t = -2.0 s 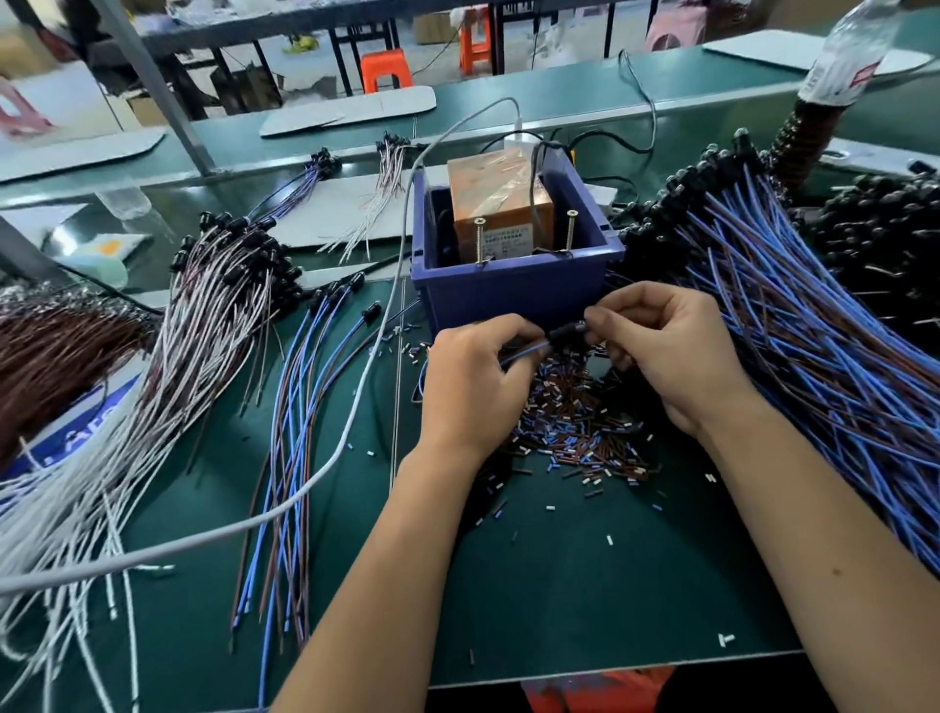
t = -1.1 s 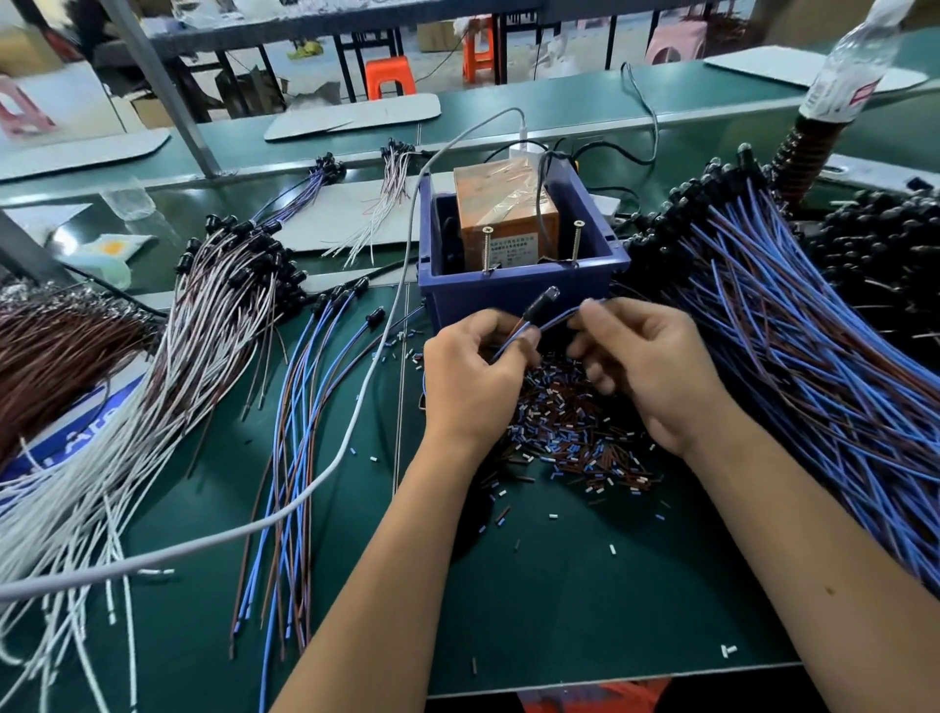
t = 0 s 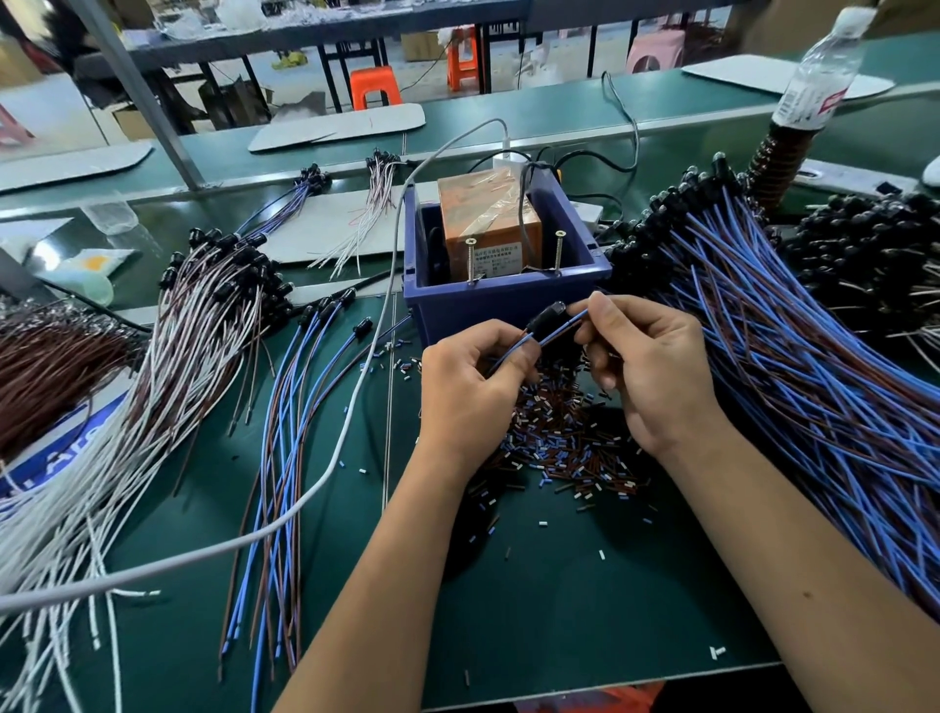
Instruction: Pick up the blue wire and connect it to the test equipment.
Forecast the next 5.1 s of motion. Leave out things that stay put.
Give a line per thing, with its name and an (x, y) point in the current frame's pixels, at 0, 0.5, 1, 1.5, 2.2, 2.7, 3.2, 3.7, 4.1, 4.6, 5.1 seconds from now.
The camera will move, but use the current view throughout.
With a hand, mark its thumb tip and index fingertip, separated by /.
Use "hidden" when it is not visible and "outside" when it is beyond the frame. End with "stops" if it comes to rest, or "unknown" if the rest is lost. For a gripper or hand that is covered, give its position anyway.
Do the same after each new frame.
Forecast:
blue and brown wire with black lamp: (514, 348) (516, 349) (519, 343) (519, 344) (514, 341) (519, 343) (513, 344) (299, 193) outside (434, 109) (299, 122)
left hand: (528, 346)/(536, 359) (532, 345)/(536, 359) (535, 342)/(541, 354) (536, 340)/(541, 353) (530, 334)/(536, 349) (534, 337)/(537, 354) (532, 334)/(536, 342) (335, 156)/(351, 171) (370, 5)/(377, 16) (411, 12)/(425, 18) (252, 141)/(260, 139)
right hand: (592, 300)/(572, 313) (598, 298)/(576, 310) (602, 293)/(582, 306) (607, 291)/(586, 303) (597, 293)/(588, 295) (579, 306)/(570, 321) (596, 296)/(580, 307) (570, 283)/(536, 317) (481, 12)/(462, 50) (463, 40)/(463, 40) (384, 73)/(383, 73)

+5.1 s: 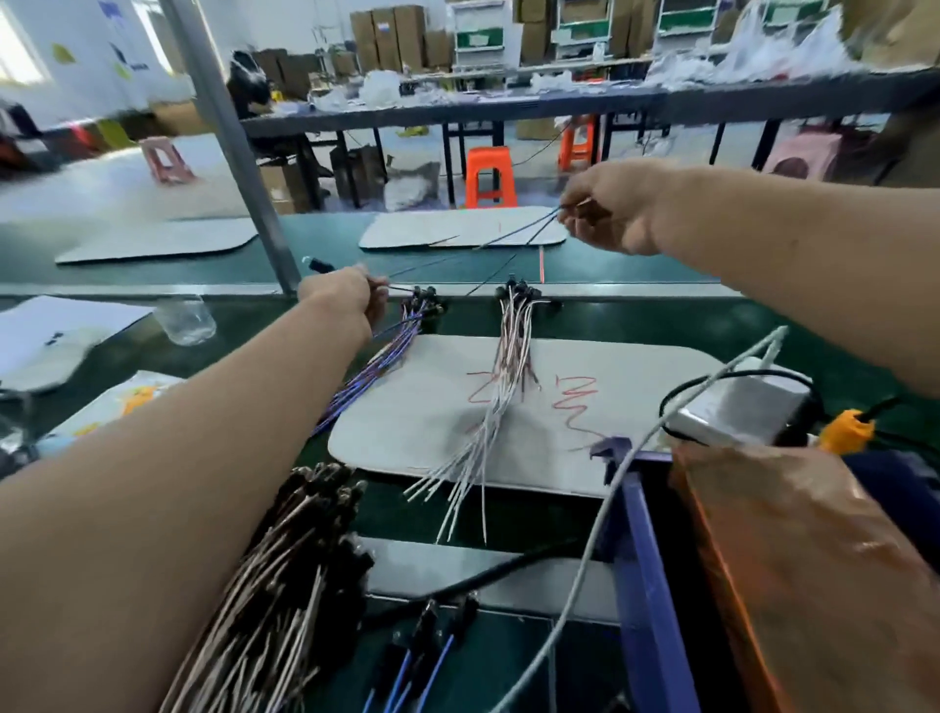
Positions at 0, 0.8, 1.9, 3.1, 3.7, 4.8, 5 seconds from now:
blue and brown wire with black lamp: (433, 263) (315, 340) (296, 356) stops
left hand: (365, 274)/(376, 278) (202, 338)/(219, 334) outside unknown
right hand: (565, 208)/(568, 211) (400, 266)/(405, 259) outside unknown

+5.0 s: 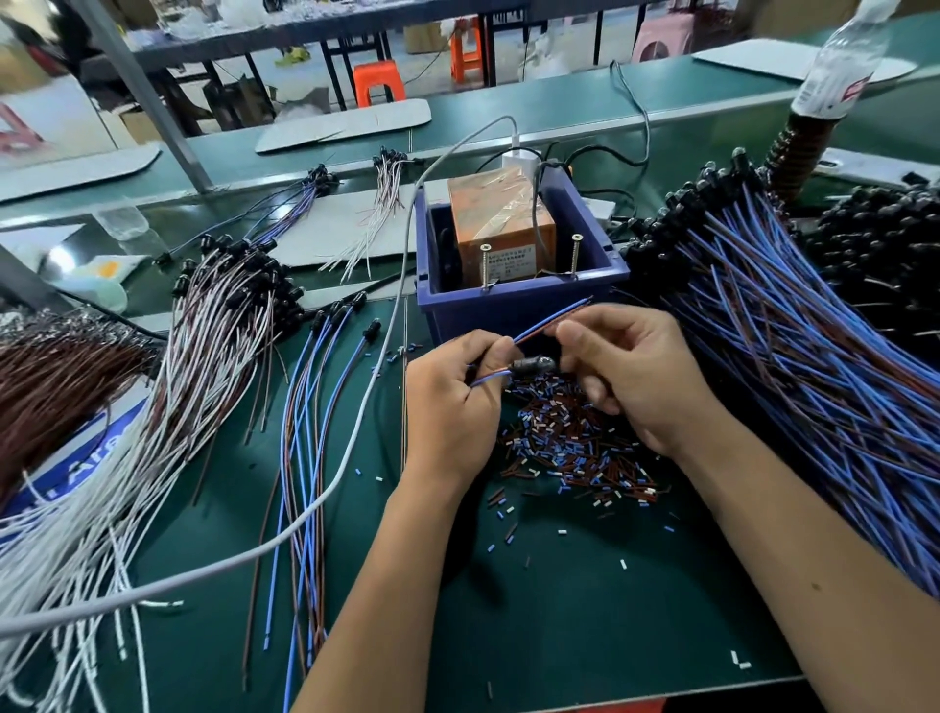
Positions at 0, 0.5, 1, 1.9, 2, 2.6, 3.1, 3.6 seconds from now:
blue and brown wire with black lamp: (489, 375) (457, 383) (445, 373) (452, 409) (502, 373) (820, 196) (775, 279) hidden
left hand: (500, 343)/(512, 364) (431, 319)/(437, 303) (442, 345)/(460, 327) (450, 338)/(471, 321) (509, 307)/(535, 294) (832, 142)/(883, 121) (798, 221)/(737, 239) (513, 316)/(494, 354)
right hand: (564, 323)/(553, 330) (602, 282)/(590, 299) (597, 289)/(592, 314) (602, 292)/(598, 316) (622, 286)/(615, 313) (886, 250)/(886, 222) (897, 356)/(908, 372) (519, 395)/(525, 393)

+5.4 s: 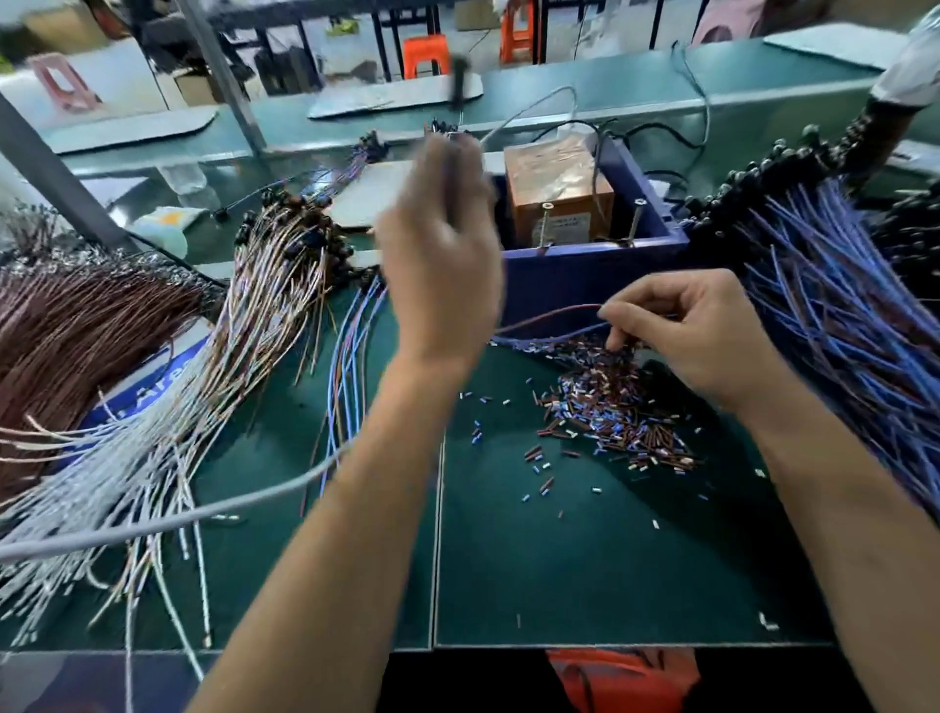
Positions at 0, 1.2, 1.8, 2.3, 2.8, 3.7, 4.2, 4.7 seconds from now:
blue and brown wire with black lamp: (499, 326) (545, 316) (546, 304) (531, 313) (544, 385) (559, 377) (781, 62) outside
left hand: (446, 157)/(463, 188) (577, 305)/(581, 339) (584, 302)/(594, 330) (553, 271)/(565, 291) (500, 273)/(506, 262) (509, 273)/(525, 265) (854, 47)/(885, 57) outside
right hand: (602, 312)/(604, 324) (662, 273)/(659, 295) (676, 266)/(660, 286) (639, 272)/(627, 280) (646, 254)/(633, 285) (669, 259)/(652, 295) outside outside

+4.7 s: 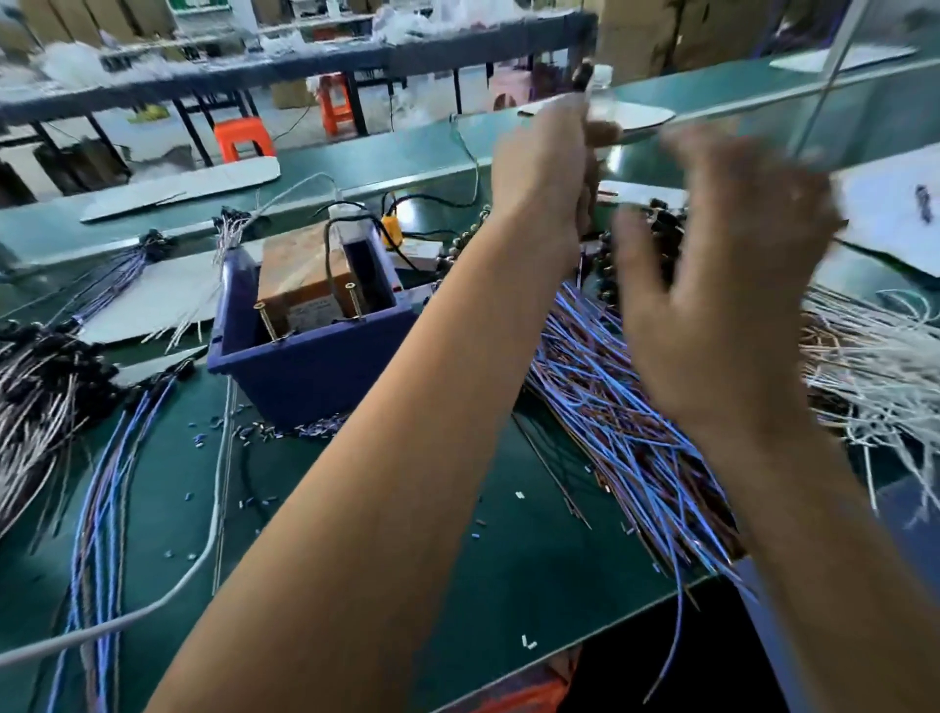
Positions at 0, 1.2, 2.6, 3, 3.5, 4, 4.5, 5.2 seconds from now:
blue and brown wire with black lamp: hidden hidden (109, 428) (79, 388) (364, 394) (331, 411) (305, 404) (250, 419)
left hand: (574, 126)/(606, 146) (345, 430)/(332, 448) outside outside (361, 378)/(356, 375) (332, 394)/(333, 414) (316, 380)/(329, 407) (239, 384)/(256, 388)
right hand: (618, 200)/(655, 153) (315, 366)/(328, 378) (94, 405)/(83, 465) (314, 394)/(316, 420) (371, 366)/(380, 385) (384, 356)/(388, 379) (364, 359)/(365, 369) (369, 336)/(355, 362)

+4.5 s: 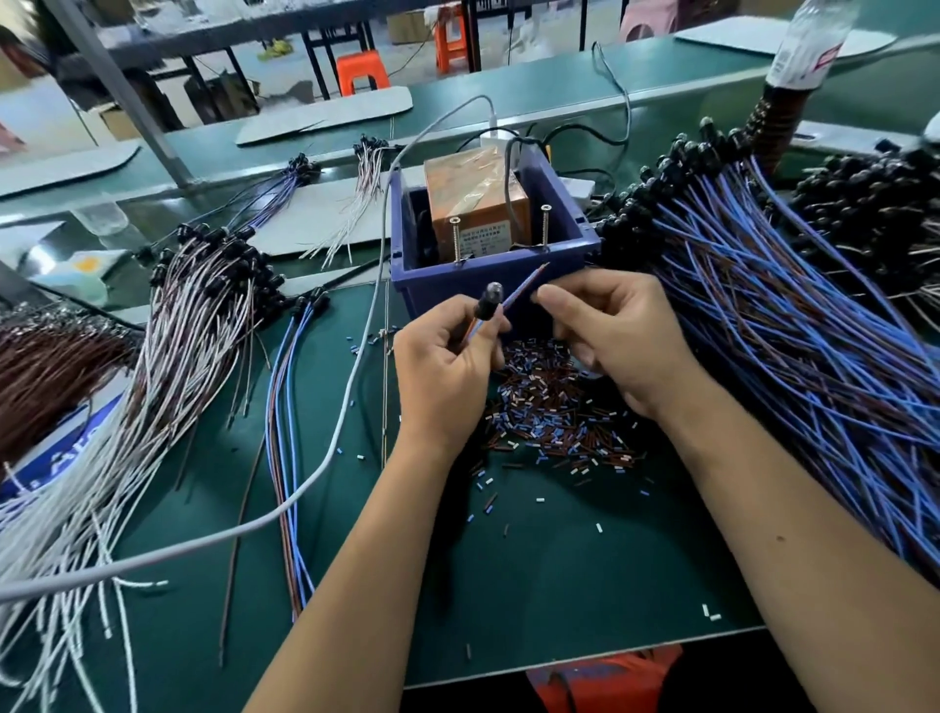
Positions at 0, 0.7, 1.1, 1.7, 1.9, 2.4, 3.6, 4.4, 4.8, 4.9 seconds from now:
blue and brown wire with black lamp: (476, 331) (430, 337) (425, 341) (422, 343) (419, 344) (509, 273) (788, 262) hidden hidden hidden
blue and brown wire with black lamp: hidden hidden hidden hidden hidden hidden hidden (299, 469) (309, 461) (324, 477)
left hand: (491, 307)/(500, 337) (425, 300)/(440, 307) (428, 301)/(440, 329) (423, 305)/(440, 332) (421, 306)/(441, 328) (527, 244)/(534, 281) (788, 166)/(732, 245) (292, 337)/(294, 323) (290, 320)/(294, 311) (320, 330)/(310, 326)
right hand: (541, 293)/(541, 303) (554, 267)/(535, 294) (551, 249)/(527, 285) (547, 252)/(526, 286) (548, 253)/(526, 286) (641, 231)/(618, 262) (862, 291)/(882, 281) (344, 413)/(339, 390) stops

